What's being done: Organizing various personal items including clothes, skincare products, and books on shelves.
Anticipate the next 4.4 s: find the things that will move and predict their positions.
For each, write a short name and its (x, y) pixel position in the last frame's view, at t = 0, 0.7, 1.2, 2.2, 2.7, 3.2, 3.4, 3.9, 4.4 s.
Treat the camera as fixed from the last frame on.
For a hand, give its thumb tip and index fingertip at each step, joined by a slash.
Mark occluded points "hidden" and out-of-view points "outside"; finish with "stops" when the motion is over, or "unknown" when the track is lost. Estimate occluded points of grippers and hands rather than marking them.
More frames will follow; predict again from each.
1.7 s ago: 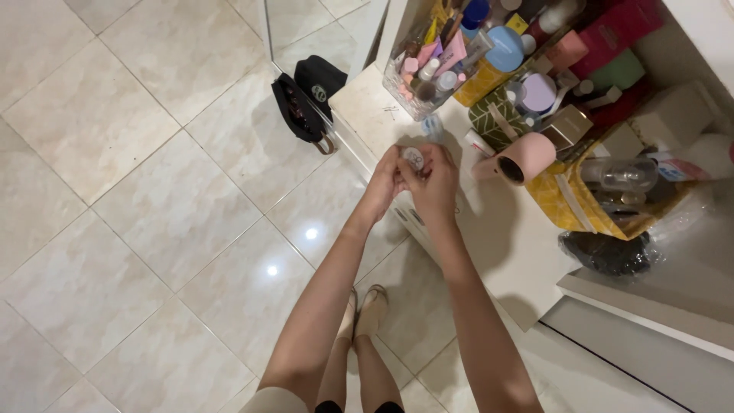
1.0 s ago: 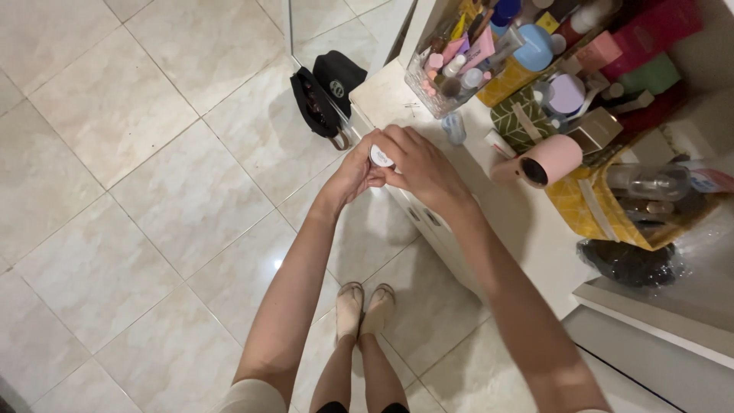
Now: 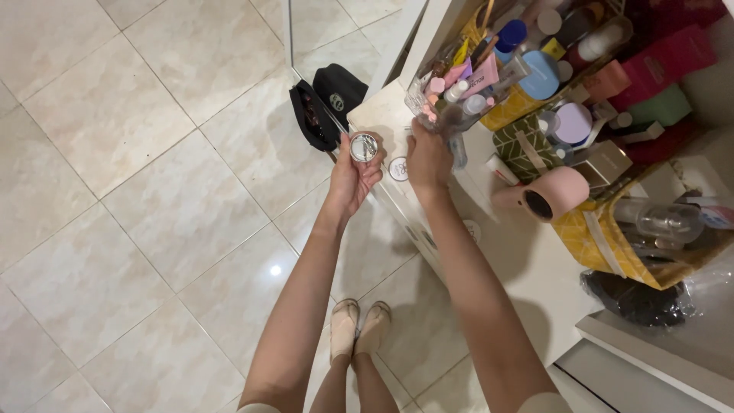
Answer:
small round metal tin: (364, 147) (369, 147) (381, 140) (377, 145) (373, 149) (389, 166) (389, 171) (393, 163) (461, 225)
round white printed tin lid: (399, 170) (399, 170) (399, 170) (399, 170) (400, 175) (391, 161) (390, 167) (396, 158) (463, 223)
left hand: (344, 133)/(377, 141) (348, 132)/(379, 143) (364, 127)/(393, 131) (354, 133)/(384, 137) (351, 137)/(383, 138) (376, 143)/(401, 155) (377, 147)/(400, 161) (385, 157)/(398, 149) (392, 163)/(416, 164)
right hand: (409, 136)/(414, 119) (407, 137)/(416, 137) (388, 134)/(391, 136) (399, 145)/(401, 144) (395, 179)/(396, 156) (394, 173)/(383, 144) (395, 177)/(378, 150) (379, 163)/(393, 147) (453, 228)/(471, 214)

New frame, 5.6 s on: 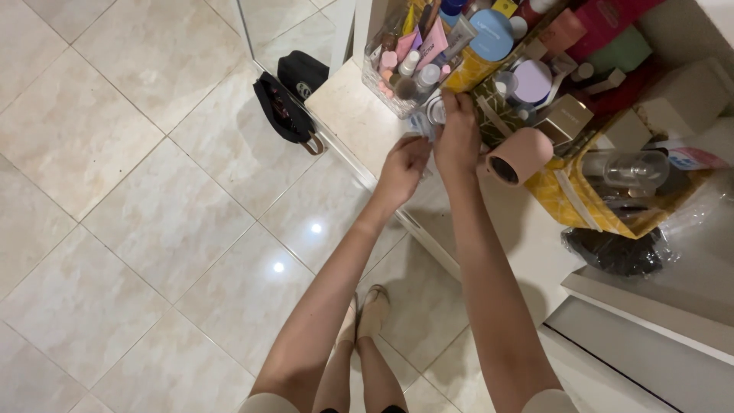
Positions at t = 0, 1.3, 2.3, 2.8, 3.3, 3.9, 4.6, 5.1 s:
small clear bag of jewelry: (409, 166) (409, 166) (409, 166) (409, 166) (379, 126) (370, 118) (372, 120) (362, 111)
pink hair dryer: (518, 156) (518, 156) (504, 142) (484, 117) stops
red and white tube: hidden hidden (358, 171) (361, 166) (344, 118) (425, 178) (487, 147) (490, 145)
left hand: (421, 156)/(426, 143) (383, 171)/(388, 150) (379, 169)/(367, 169) (358, 162)/(355, 158) (353, 115)/(337, 117) (433, 188)/(418, 161) (387, 149)/(382, 116) (382, 149)/(372, 111)
right hand: (443, 128)/(443, 90) (461, 140)/(466, 133) (457, 159)/(467, 155) (434, 155)/(454, 148) (387, 154)/(378, 128) (438, 179)/(437, 167) (462, 154)/(475, 149) (461, 151)/(480, 145)

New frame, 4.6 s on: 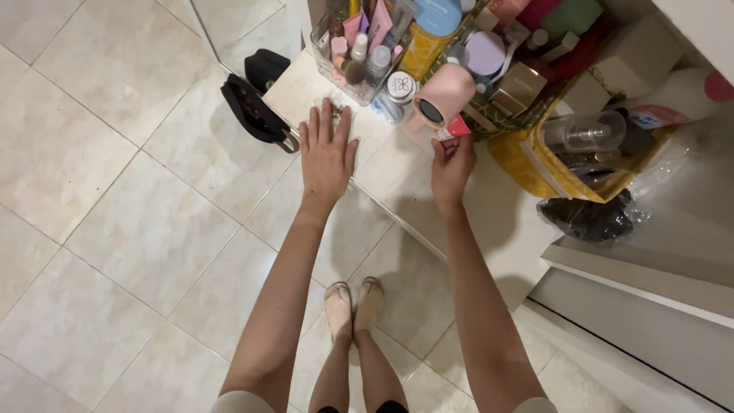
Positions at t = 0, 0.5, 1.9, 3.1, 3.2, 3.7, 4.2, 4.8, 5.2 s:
small clear bag of jewelry: (334, 112) (325, 105) (313, 101) stops
red and white tube: (452, 128) (454, 126) (469, 142) hidden hidden hidden hidden hidden hidden
left hand: (356, 141)/(346, 107) (351, 142)/(335, 104) (397, 252)/(394, 176) unknown
right hand: (433, 139)/(446, 132) (431, 136)/(449, 128) (510, 162)/(585, 122) unknown

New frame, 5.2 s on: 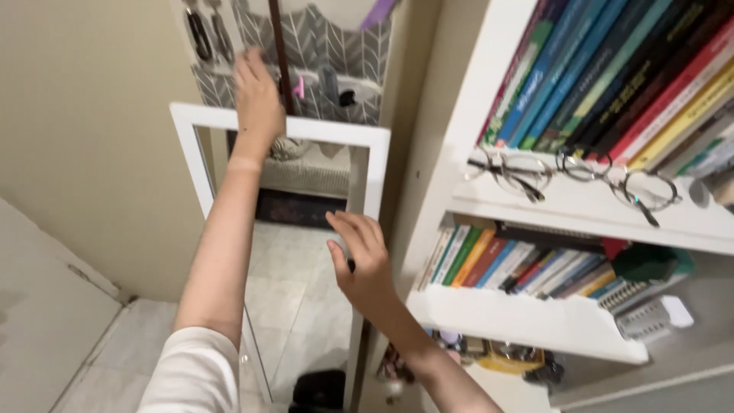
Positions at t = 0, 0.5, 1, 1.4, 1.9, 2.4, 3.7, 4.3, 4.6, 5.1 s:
dark green glasses case: (637, 262) (637, 262) (634, 251) (637, 251) (685, 287) (572, 331) (507, 320) (532, 342) (522, 339) (533, 348)
thin-framed eyeglasses: (508, 173) (508, 173) (508, 173) (508, 173) (508, 173) (508, 173) (508, 173) (508, 173) (508, 173) (553, 226)
left hand: (270, 108)/(262, 59) (346, 266)/(330, 257) (540, 310)/(538, 296) (574, 313)/(573, 300) (622, 312)/(586, 293) (557, 350)/(526, 322) (474, 301)/(458, 291) (494, 279)/(479, 259) (492, 295)/(477, 273) (504, 305)/(499, 288)
right hand: (332, 241)/(331, 217) (449, 307)/(448, 292) (645, 247)/(674, 237) (654, 247)/(655, 243) outside (635, 336)/(628, 329) (534, 325)/(539, 321) (607, 296)/(604, 289) (519, 186)/(548, 137) (549, 243)/(576, 205)

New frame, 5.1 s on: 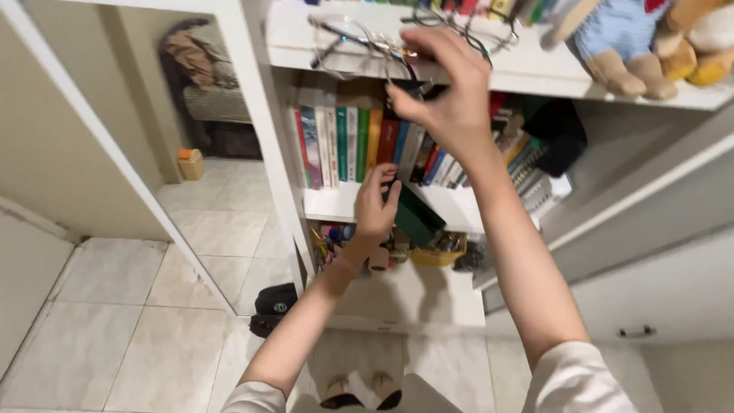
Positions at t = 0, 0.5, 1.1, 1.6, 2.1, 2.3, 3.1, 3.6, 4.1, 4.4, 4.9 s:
black cleaning cloth: (557, 135) (557, 135) (557, 135) (565, 131) (546, 221) (501, 227) (466, 210) (442, 212) (469, 206) (468, 209) (450, 211)
thin-framed eyeglasses: (365, 53) (478, 204) (483, 198) (483, 198) (483, 198) (483, 198) hidden hidden (477, 177) (468, 183) (451, 176)
left hand: (396, 181)/(393, 166) (452, 245)/(439, 192) (457, 231)/(438, 197) (473, 201)/(468, 178) (534, 216)/(530, 208) (478, 220)/(481, 212) (458, 203)/(457, 184) (455, 223)/(435, 209) (484, 202)/(474, 200) (476, 199)/(473, 199) (454, 202)/(448, 201)
right hand: (389, 88)/(404, 38) (483, 221)/(494, 198) (499, 183)/(509, 178) (590, 136)/(590, 133) (554, 177)/(549, 190) (527, 215)/(527, 217) (471, 193)/(481, 185) (454, 203)/(461, 200) (487, 202)/(485, 202) (482, 201)/(487, 198) (469, 199)/(450, 199)

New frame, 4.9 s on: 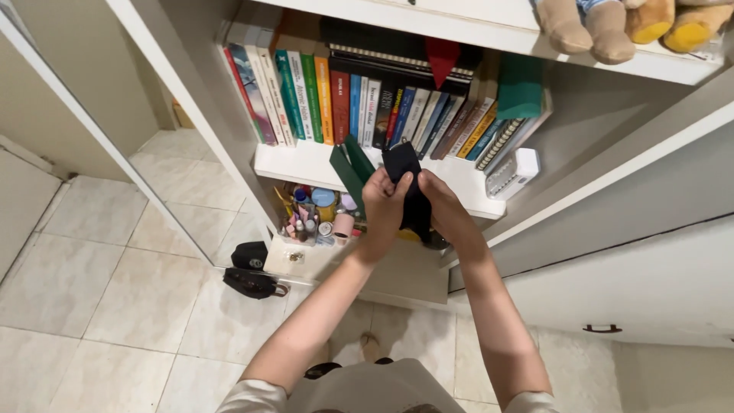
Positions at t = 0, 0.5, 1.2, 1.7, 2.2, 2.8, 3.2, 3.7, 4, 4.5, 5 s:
dark green glasses case: (352, 170) (352, 170) (343, 178) (359, 169) (320, 177) (331, 170) (338, 173) (335, 173) (337, 168) (344, 171) (487, 155)
black cleaning cloth: (408, 186) (379, 170) (377, 135) (339, 176) (331, 166) (343, 178) (345, 178) (353, 173) (354, 166) hidden hidden
left hand: (410, 177)/(404, 176) (372, 184)/(354, 191) (360, 209)/(345, 191) (340, 195)/(345, 184) (332, 181)/(348, 175) (325, 174)/(352, 167) (330, 175)/(356, 171) (341, 171)/(360, 166) (340, 165)/(358, 162) (325, 166)/(360, 156) (471, 146)/(484, 145)
right hand: (424, 175)/(406, 173) (389, 144)/(373, 156) (383, 139)/(388, 136) (340, 183)/(348, 182) (354, 183)/(343, 168) (371, 188)/(360, 153) (378, 212)/(372, 182) (381, 191)/(374, 176) (381, 175)/(368, 149) (360, 209)/(357, 185) (456, 194)/(507, 189)

